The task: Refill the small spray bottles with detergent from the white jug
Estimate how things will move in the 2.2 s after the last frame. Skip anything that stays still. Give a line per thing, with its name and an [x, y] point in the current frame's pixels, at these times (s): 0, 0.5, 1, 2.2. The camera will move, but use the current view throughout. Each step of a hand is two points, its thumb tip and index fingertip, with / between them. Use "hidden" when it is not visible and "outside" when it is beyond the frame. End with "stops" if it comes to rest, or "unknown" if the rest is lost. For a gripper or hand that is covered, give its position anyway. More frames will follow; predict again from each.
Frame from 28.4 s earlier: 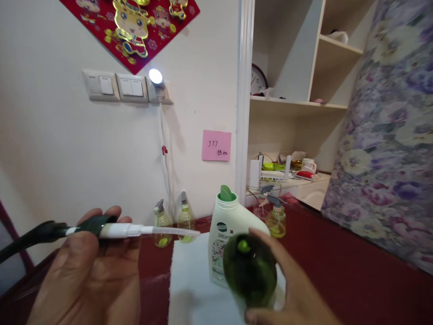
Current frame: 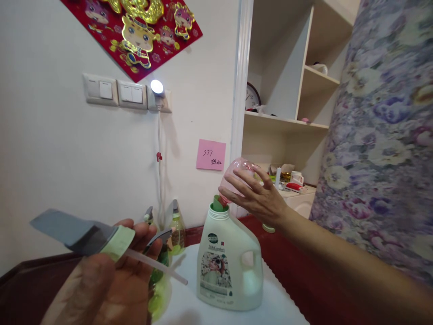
clear pink bottle: [237, 179] [242, 194] [222, 309] [231, 281]
right hand: [233, 193]/[221, 188] [249, 202]/[235, 181] outside/[217, 267] [220, 298]/[225, 235]

